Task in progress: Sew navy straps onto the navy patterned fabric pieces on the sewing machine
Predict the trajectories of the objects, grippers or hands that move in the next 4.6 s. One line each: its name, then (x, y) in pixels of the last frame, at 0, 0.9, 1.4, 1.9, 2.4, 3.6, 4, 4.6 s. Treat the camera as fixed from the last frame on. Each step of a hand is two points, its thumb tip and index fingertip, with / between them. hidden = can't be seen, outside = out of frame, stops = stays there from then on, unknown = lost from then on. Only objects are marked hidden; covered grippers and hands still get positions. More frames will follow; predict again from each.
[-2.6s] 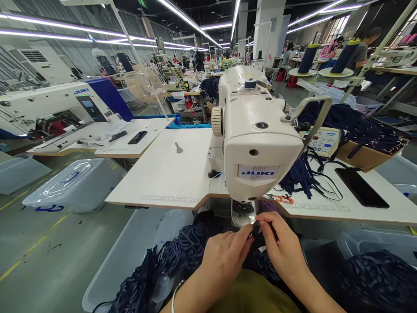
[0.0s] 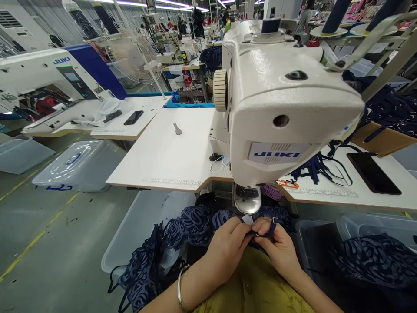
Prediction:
navy patterned fabric piece: (207, 224) (195, 233) (205, 221) (198, 213) (188, 209) (65, 278) (181, 232) (186, 227)
navy strap: (271, 229) (277, 220) (258, 192) (263, 187) hidden hidden hidden hidden
left hand: (252, 233)/(251, 235) (258, 234)/(253, 231) (249, 225)/(255, 214) (252, 213)/(255, 202) (255, 209)/(254, 195) (258, 223)/(252, 200) (237, 216)/(218, 200) (177, 220)/(173, 215)
right hand: (256, 234)/(260, 236) (257, 219)/(257, 221) (252, 199)/(255, 192) (256, 182)/(255, 183) (255, 177)/(246, 174) unknown

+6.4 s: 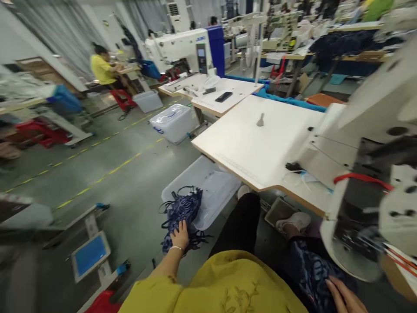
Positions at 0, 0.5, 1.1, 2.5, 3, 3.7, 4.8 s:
navy patterned fabric piece: (183, 211) (220, 215) stops
navy patterned fabric piece: (314, 274) (314, 274) (308, 266) (348, 275) (350, 278) (346, 274) (348, 284)
left hand: (191, 232)/(187, 227) (292, 269)/(281, 280) (292, 219)/(300, 239) (349, 263)/(363, 249) (348, 262)/(360, 245) (349, 263)/(355, 242) (298, 225)/(309, 231)
right hand: (327, 285)/(322, 279) (343, 287)/(330, 285) (367, 301)/(356, 278) (385, 248)/(374, 253) (377, 244)/(363, 241) (381, 253)/(367, 246) outside/(412, 301)

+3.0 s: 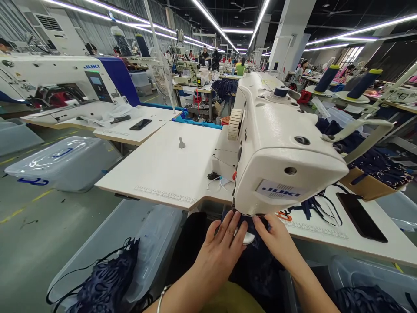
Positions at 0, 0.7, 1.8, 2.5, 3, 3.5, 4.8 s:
navy patterned fabric piece: (257, 250) (256, 250) (252, 258) (260, 256) (259, 254) (254, 240) (252, 252)
left hand: (244, 241)/(246, 224) (244, 242)/(243, 224) (203, 234)/(212, 234) (237, 245)/(248, 232) (235, 240)/(247, 227) (232, 235)/(247, 224) (247, 259)/(246, 231)
right hand: (255, 217)/(251, 219) (259, 222)/(255, 221) (268, 238)/(269, 246) (257, 215)/(257, 217) (255, 214)/(256, 215) (277, 205)/(275, 205) (274, 206)/(265, 219)

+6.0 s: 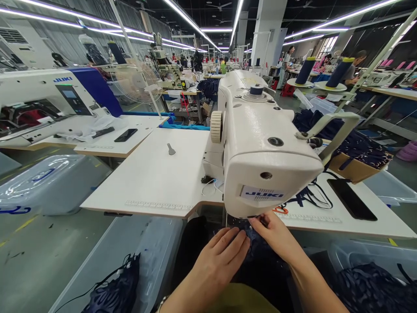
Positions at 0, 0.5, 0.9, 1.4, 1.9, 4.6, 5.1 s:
navy patterned fabric piece: (259, 252) (260, 250) (263, 251) (264, 251) (262, 252) (182, 261) (242, 271)
navy strap: (254, 217) (249, 220) hidden hidden hidden hidden (267, 234)
left hand: (239, 257)/(251, 243) (249, 252)/(253, 236) (253, 247)/(250, 227) (253, 245)/(249, 226) (252, 244)/(245, 226) (167, 255)/(173, 248) (210, 253)/(215, 258)
right hand: (251, 217)/(253, 220) (254, 212)/(250, 213) (246, 207)/(237, 207) (241, 208)/(234, 204) (242, 208)/(235, 206) unknown

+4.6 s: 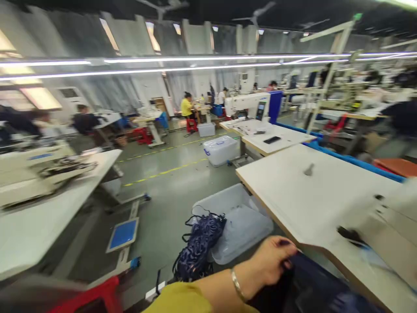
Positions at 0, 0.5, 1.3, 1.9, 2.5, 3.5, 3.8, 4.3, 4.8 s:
navy patterned fabric piece: (319, 287) outside outside outside outside outside outside outside outside
left hand: (314, 264)/(306, 262) outside outside outside outside outside outside outside outside

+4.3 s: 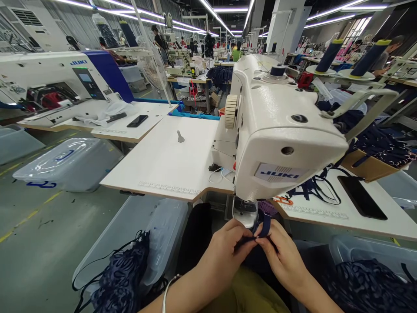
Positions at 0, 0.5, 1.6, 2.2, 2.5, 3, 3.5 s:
navy patterned fabric piece: (259, 254) (260, 255) (263, 256) (261, 239) (262, 234) stops
navy strap: (265, 227) (265, 227) (265, 231) (256, 207) hidden hidden hidden
left hand: (254, 244)/(255, 240) (257, 243)/(255, 245) (257, 248)/(254, 246) (243, 236)/(256, 226) (246, 229)/(256, 222) (249, 222)/(250, 210) (250, 222)/(251, 210)
right hand: (260, 236)/(255, 240) (264, 235)/(257, 232) (262, 243)/(258, 248) (255, 213)/(260, 220) (258, 199)/(257, 200) (255, 195)/(249, 195) (255, 194)/(247, 197)

